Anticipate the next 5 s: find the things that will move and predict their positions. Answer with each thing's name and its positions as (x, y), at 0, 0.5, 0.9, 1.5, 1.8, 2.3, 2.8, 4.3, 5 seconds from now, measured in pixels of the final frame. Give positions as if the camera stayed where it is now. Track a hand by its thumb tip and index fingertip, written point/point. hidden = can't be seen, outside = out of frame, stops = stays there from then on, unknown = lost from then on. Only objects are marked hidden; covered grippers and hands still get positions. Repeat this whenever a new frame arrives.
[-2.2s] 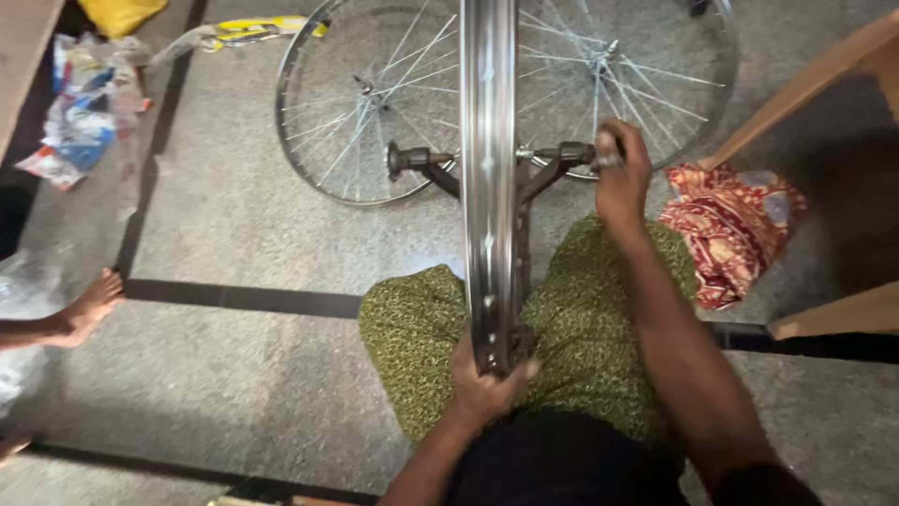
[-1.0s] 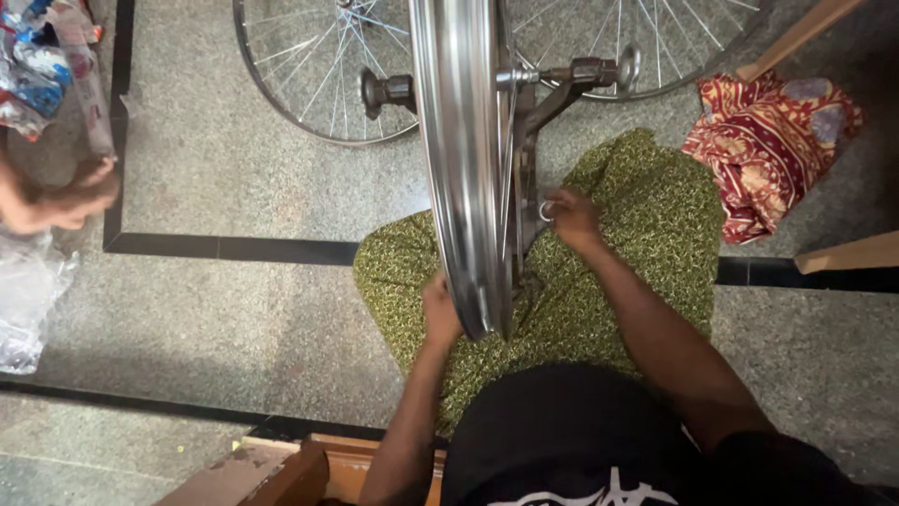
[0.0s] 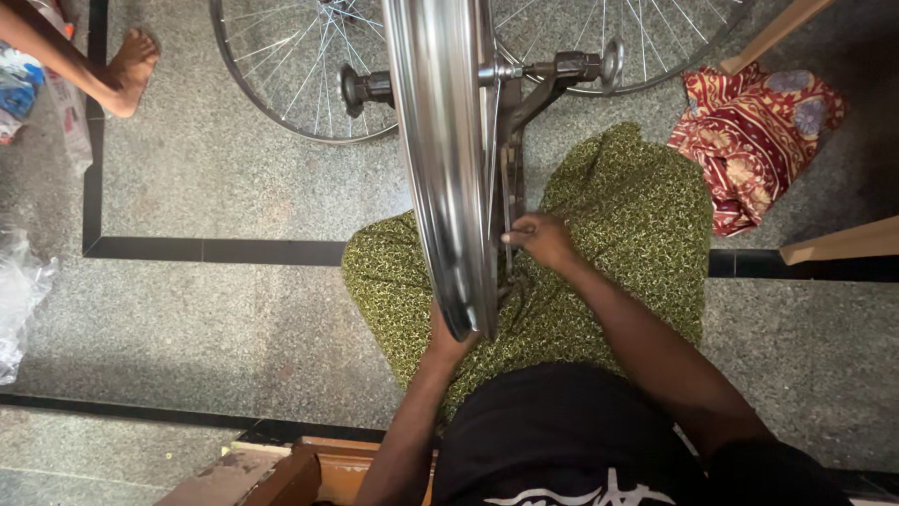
left hand: (492, 303)/(482, 282) (492, 305)/(482, 292) (485, 300)/(480, 284) (488, 300)/(485, 295) (493, 301)/(482, 283) (483, 309)/(483, 297) (478, 302)/(476, 293) (221, 229)/(212, 210) (410, 307)/(414, 298)
right hand: (504, 241)/(513, 236) (503, 241)/(514, 234) (502, 239)/(511, 233) (501, 239)/(510, 235) (503, 239)/(511, 236) (502, 241)/(512, 239) (501, 241)/(512, 240) (746, 200)/(736, 195) (884, 258)/(873, 250)

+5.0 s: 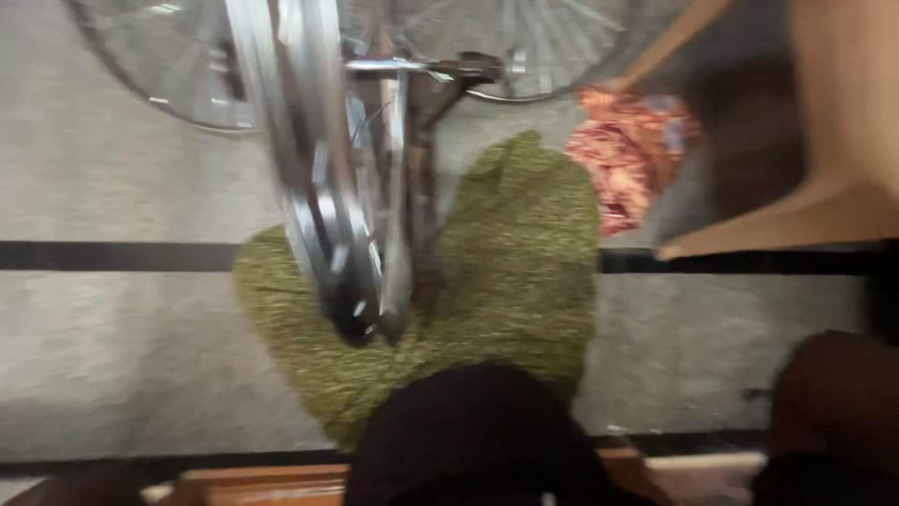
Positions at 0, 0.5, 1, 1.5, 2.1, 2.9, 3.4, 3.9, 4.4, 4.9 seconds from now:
chrome bicycle wheel: (326, 148) (326, 148) (326, 148) (298, 137) (337, 163) (341, 164) (336, 174) (347, 173) (353, 179) (354, 185)
small round metal spoke wrench: hidden hidden (517, 231) (456, 239) (428, 224) stops
left hand: (320, 310)/(324, 300) (311, 295)/(322, 286) (161, 82)/(195, 62) outside (350, 294)/(345, 291) (371, 293)/(389, 290) (390, 324)/(397, 297) (383, 296)/(395, 295) (386, 303)/(396, 303) (383, 297)/(390, 286)
right hand: (730, 247)/(723, 240) (699, 238)/(695, 230) (525, 218)/(520, 211) (456, 238)/(449, 224) (411, 235)/(418, 225) stops

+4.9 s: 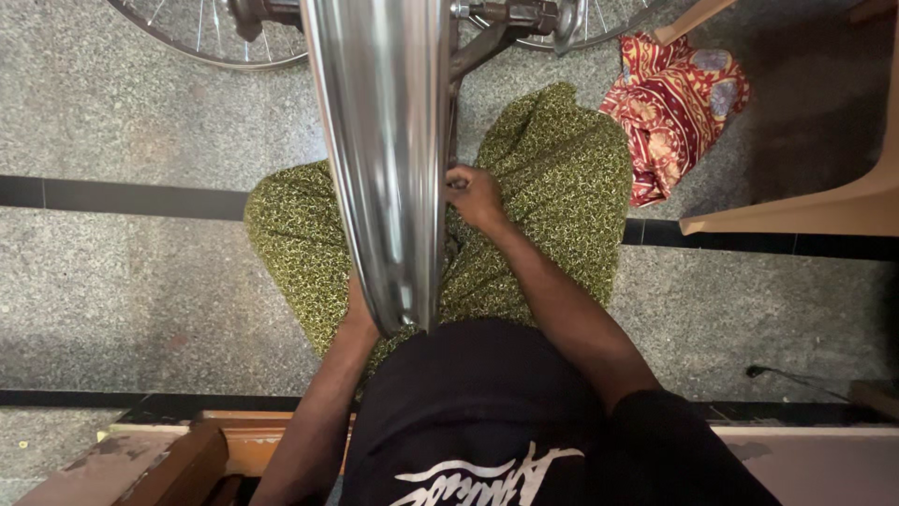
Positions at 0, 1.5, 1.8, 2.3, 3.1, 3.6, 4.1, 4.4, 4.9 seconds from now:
chrome bicycle wheel: (382, 129) (371, 123) (376, 122) (353, 122) (343, 119) (357, 117) (362, 118) (354, 118) (357, 113)
small round metal spoke wrench: (457, 184) (455, 181) (455, 181) (455, 182) (420, 213) hidden hidden hidden hidden
left hand: (406, 253)/(413, 241) (414, 326)/(382, 315) (409, 318)/(405, 312) (411, 287)/(409, 256) (404, 231)/(415, 228) (394, 235)/(410, 240) (410, 239)/(426, 235) (405, 224)/(425, 229) (406, 237)/(422, 227)
right hand: (440, 191)/(442, 186) (435, 191)/(443, 182) (436, 191)/(442, 180) (444, 183)/(441, 169) (417, 214)/(402, 204) (419, 210)/(410, 206) (422, 220)/(424, 219) (426, 227)/(422, 218) (416, 207)/(406, 200)

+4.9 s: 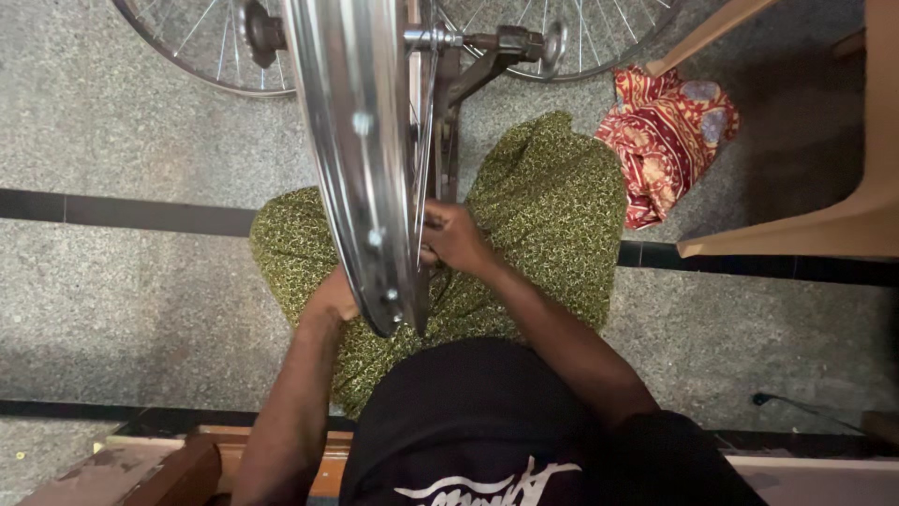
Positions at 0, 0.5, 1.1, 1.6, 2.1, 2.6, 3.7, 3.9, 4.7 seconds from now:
chrome bicycle wheel: (364, 138) (385, 142) (370, 140) (367, 137) (365, 126) (376, 95) (375, 90) stops
left hand: (406, 254)/(422, 245) (424, 264)/(430, 254) (409, 235)/(421, 238) (383, 282)/(398, 290) (348, 179)/(347, 151) (343, 102)/(303, 15) outside outside outside
right hand: (417, 227)/(408, 220) (422, 233)/(417, 245) (434, 266)/(418, 241) (411, 285)/(398, 269) (400, 161)/(366, 133) (360, 68)/(378, 44) (398, 214)/(382, 181) (415, 216)/(387, 181) (387, 211)/(355, 164)

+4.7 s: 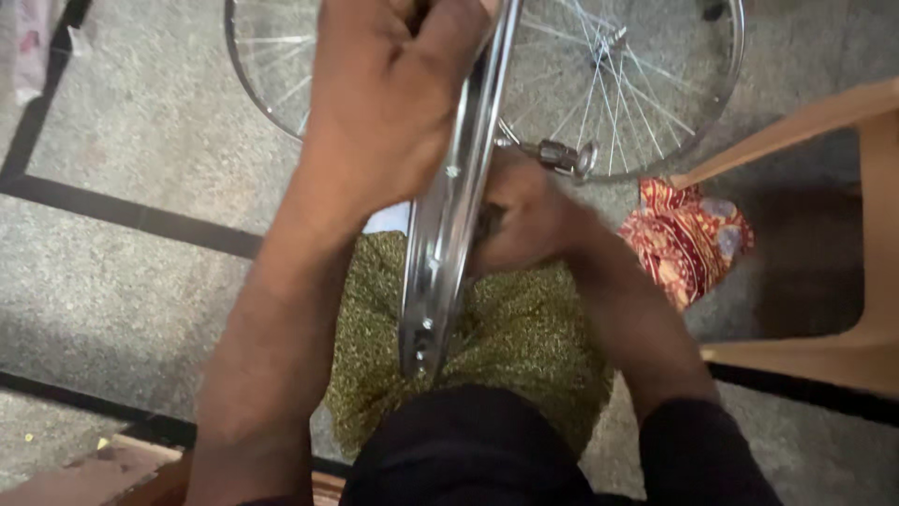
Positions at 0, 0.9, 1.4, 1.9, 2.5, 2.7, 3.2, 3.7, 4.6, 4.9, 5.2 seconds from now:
chrome bicycle wheel: (452, 176) (465, 180) (462, 186) (436, 186) (422, 187) (402, 186) (403, 188) (406, 190) (408, 194) (412, 195) (404, 192)
small round metal spoke wrench: hidden hidden hidden hidden (515, 283) (493, 265) (491, 276) stops
left hand: outside/(461, 64) (505, 4)/(502, 40) unknown
right hand: (438, 263)/(420, 224) (424, 239)/(454, 227) (454, 245)/(448, 207) (448, 235)/(460, 234) (517, 270)/(516, 265) (492, 267)/(493, 261) (486, 275)/(489, 270) (485, 275)/(487, 273) (487, 273)/(487, 272) (488, 274)/(488, 269) (494, 272)/(490, 261)

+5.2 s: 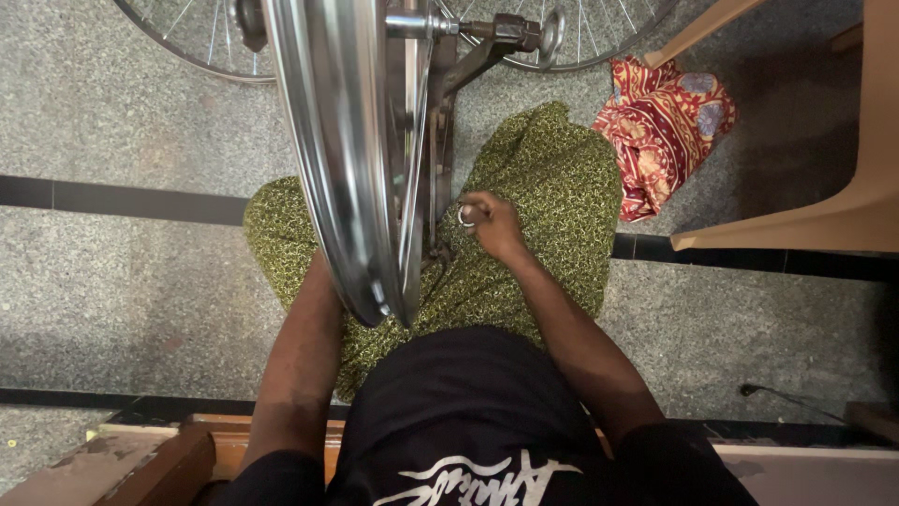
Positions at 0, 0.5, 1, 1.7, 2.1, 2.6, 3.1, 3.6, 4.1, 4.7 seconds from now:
small round metal spoke wrench: (468, 215) (467, 221) (433, 270) (433, 269) (430, 265) (429, 262) (424, 268) (416, 294) (471, 242) (456, 206)
left hand: (394, 179)/(401, 184) (395, 177)/(402, 180) (396, 173)/(403, 177) (397, 170)/(405, 173) (398, 168)/(405, 170) (398, 169)/(405, 169) (398, 167)/(405, 168) (398, 164)/(405, 165) (389, 223)/(396, 224) (360, 283)/(369, 257)
right hand: (468, 212)/(463, 200) (463, 219)/(455, 209) (437, 278)/(429, 274) (429, 294)/(433, 285) (424, 297)/(429, 280) (422, 297)/(420, 275) (416, 293)/(422, 278) (405, 320)/(418, 309) (477, 246)/(467, 235) (401, 217)/(398, 203)

